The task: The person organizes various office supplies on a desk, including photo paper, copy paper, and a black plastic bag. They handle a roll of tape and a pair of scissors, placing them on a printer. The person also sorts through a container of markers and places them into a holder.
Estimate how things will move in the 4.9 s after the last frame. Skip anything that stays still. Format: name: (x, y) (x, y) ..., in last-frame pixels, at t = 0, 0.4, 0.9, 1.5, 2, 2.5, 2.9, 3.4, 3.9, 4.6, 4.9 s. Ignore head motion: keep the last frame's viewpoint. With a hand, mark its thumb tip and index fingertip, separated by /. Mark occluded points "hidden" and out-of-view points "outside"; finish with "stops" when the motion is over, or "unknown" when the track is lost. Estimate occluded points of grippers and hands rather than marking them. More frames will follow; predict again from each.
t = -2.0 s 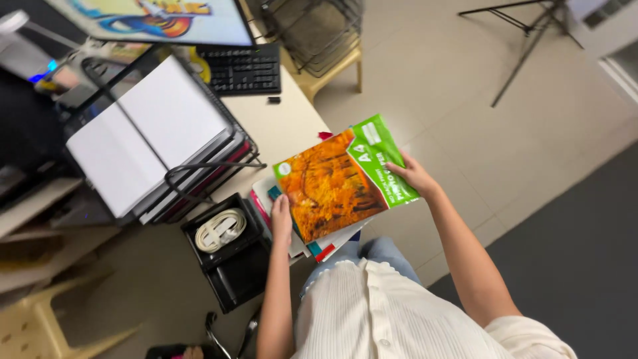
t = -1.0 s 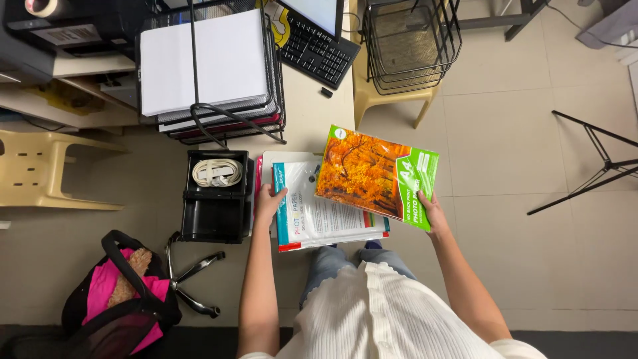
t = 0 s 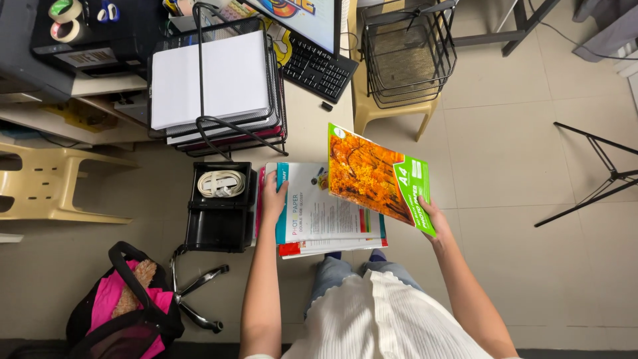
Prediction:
green and orange photo paper pack: (381, 179) (403, 140) (349, 201) (346, 204) (366, 207) (362, 226) (350, 229) (349, 228) (350, 230) (394, 240) (393, 237)
teal and white photo paper pack: (327, 204) (319, 182) (329, 204) (338, 208) hidden hidden hidden hidden hidden hidden hidden
red and white photo paper pack: (333, 245) (333, 245) (333, 245) (333, 245) (295, 212) (321, 196) (321, 193) (322, 189) (344, 192) (344, 221) (339, 225)
left hand: (287, 181)/(280, 171) (287, 196)/(283, 194) (301, 237)/(296, 234) (304, 225)/(298, 221) (287, 213)/(273, 206) (294, 207)/(275, 203) (289, 211)/(270, 206) (278, 188)/(273, 180) (297, 224)/(298, 223) (310, 256)/(310, 255) (283, 234)/(278, 230)
right hand: (421, 196)/(415, 190) (441, 166)/(433, 155) (391, 188)/(387, 179) (384, 186)/(395, 178) (408, 199)/(405, 189) (404, 214)/(400, 202) (390, 222)/(389, 213) (393, 222)/(391, 210) (387, 213)/(382, 202) (380, 212)/(375, 206) (381, 224)/(373, 214)

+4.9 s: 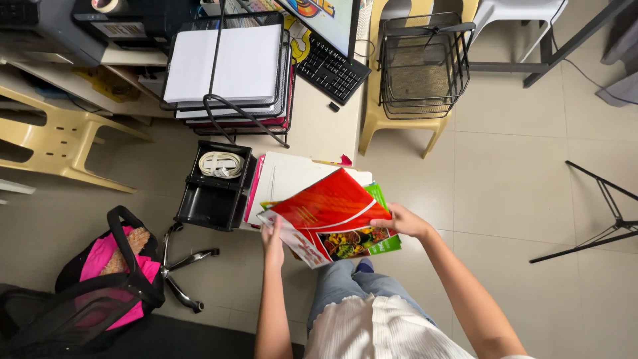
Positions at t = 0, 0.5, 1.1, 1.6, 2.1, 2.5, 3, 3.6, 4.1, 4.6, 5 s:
green and orange photo paper pack: (383, 239) (321, 199) (323, 211) hidden hidden hidden hidden hidden hidden hidden hidden
red and white photo paper pack: (331, 217) (321, 203) (323, 210) (378, 192) (471, 175) (470, 139) (446, 127) (434, 120) (432, 96) (429, 84) (431, 114)
left hand: (277, 220)/(274, 215) (281, 206)/(262, 196) (291, 219)/(287, 208) (334, 184)/(331, 176) (407, 151)/(409, 156) (418, 150)/(416, 153) (404, 136)/(397, 136) (400, 132)/(395, 130) (403, 152)/(399, 153) (395, 135)/(388, 139) (396, 166)/(389, 167)
right hand: (372, 224)/(366, 213) (364, 201)/(368, 176) (366, 210)/(363, 200) (421, 211)/(412, 208) (493, 209)/(493, 206) (487, 168)/(485, 166) (459, 173)/(454, 172) (448, 168)/(444, 168) (447, 141)/(445, 140) (444, 128)/(443, 128) (447, 152)/(443, 155)

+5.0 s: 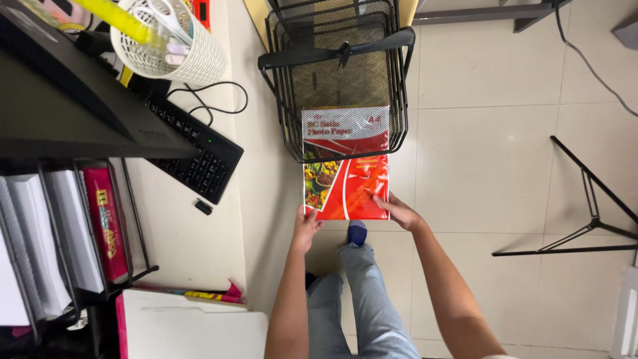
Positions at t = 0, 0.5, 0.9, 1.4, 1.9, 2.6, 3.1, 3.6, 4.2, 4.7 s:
red and white photo paper pack: (346, 163) (353, 234) (351, 211) (347, 148) (337, 89) (332, 70) (305, 91) stops
stack of white folders: (194, 329) (194, 329) (194, 329) (194, 329) (194, 329) (194, 329) (194, 329) (208, 303) (220, 301) (153, 337)
left hand: (315, 209)/(311, 202) (320, 272)/(314, 263) (319, 250)/(317, 243) (320, 196)/(317, 194) (308, 150)/(297, 147) (289, 144)/(302, 136) (266, 263)/(274, 248) (210, 331)/(201, 326) (213, 335)/(208, 324) outside
right hand: (375, 197)/(375, 190) (389, 240)/(387, 232) (391, 218)/(389, 209) (384, 167)/(384, 164) (380, 144)/(387, 144) (378, 137)/(383, 124) (280, 256)/(273, 245) (235, 291)/(219, 261) (239, 283)/(237, 258) (190, 317)/(201, 301)

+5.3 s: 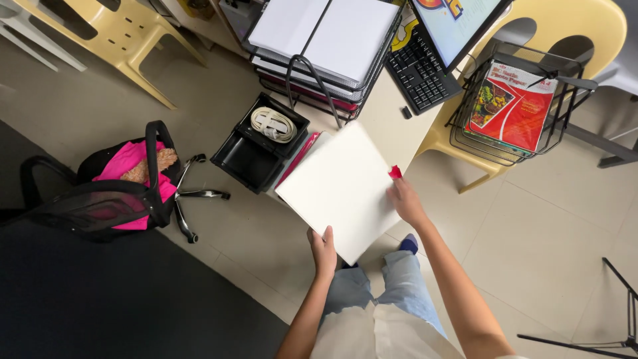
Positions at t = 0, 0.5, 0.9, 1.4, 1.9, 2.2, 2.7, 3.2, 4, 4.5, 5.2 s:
stack of white folders: (342, 191) (348, 208) (346, 208) (337, 177) (354, 195) (356, 180) (442, 217) (454, 224) (457, 216) (472, 190) (442, 233)
left hand: (331, 227)/(320, 220) (331, 233)/(324, 231) (324, 234)/(309, 226) (312, 221)/(303, 208) (327, 220)/(312, 207) (327, 206)/(316, 199) (406, 220)/(392, 206) (422, 225)/(408, 215) (425, 223)/(412, 213) (434, 200)/(426, 196) (400, 253)/(399, 249)
right hand: (389, 191)/(391, 178) (388, 197)/(390, 190) (383, 207)/(396, 189) (388, 196)/(396, 185) (389, 200)/(396, 184) (394, 207)/(399, 200) (464, 253)/(464, 251) (478, 253)/(478, 254) (487, 245)/(487, 245) (490, 223)/(489, 223) (465, 263)/(464, 261)

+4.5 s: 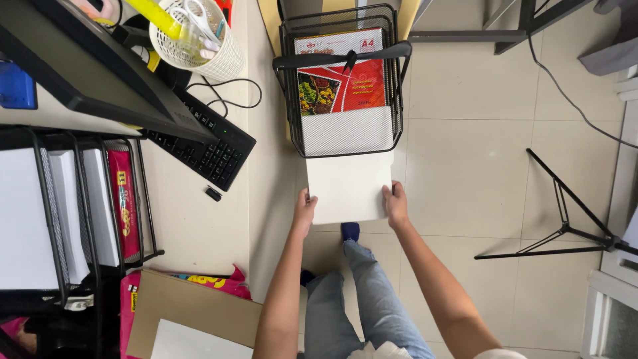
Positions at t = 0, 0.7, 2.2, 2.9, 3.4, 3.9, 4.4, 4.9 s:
stack of white folders: (348, 166) (347, 218) (349, 160) hidden hidden hidden hidden hidden
brown and white envelopes: (194, 319) (194, 319) (194, 319) (194, 319) (184, 317) (163, 328) (187, 306) (283, 241)
left hand: (317, 197)/(312, 191) (319, 259)/(319, 252) (312, 165)/(315, 162) (302, 228)/(307, 218) (207, 330)/(192, 331) (199, 351)/(185, 347) (189, 328)/(186, 321) (260, 275)/(252, 265)
right hand: (384, 186)/(384, 185) (382, 236)/(381, 232) (383, 155)/(381, 158) (323, 215)/(318, 213) (229, 286)/(224, 257) (225, 291)/(225, 283) (229, 287)/(231, 277) (337, 250)/(340, 235)

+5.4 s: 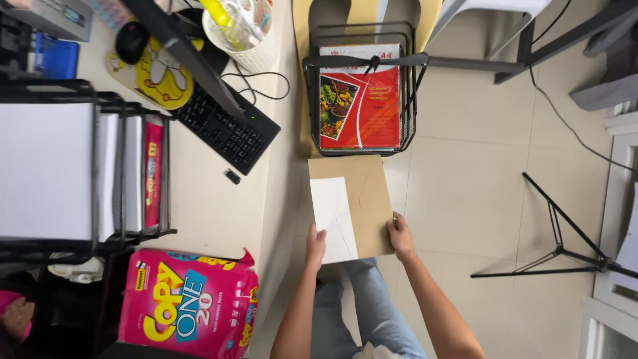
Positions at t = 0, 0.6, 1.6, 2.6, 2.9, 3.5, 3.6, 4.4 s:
brown and white envelopes: (351, 208) (358, 210) (354, 189) hidden hidden hidden hidden hidden
pink copy paper ream: (189, 304) (189, 304) (189, 304) (189, 304) (189, 304) (195, 306) (195, 304) (208, 333)
left hand: (324, 230)/(320, 224) (331, 225)/(327, 218) (326, 171)/(319, 165) (334, 189)/(341, 186) (293, 250)/(298, 237) (229, 327)/(226, 319) (238, 323)/(236, 309) (219, 350)/(224, 330)
right hand: (388, 220)/(389, 211) (395, 220)/(393, 212) (388, 184)/(382, 184) (379, 190)/(381, 182) (308, 235)/(302, 233) (247, 270)/(242, 238) (247, 274)/(242, 241) (254, 302)/(271, 281)

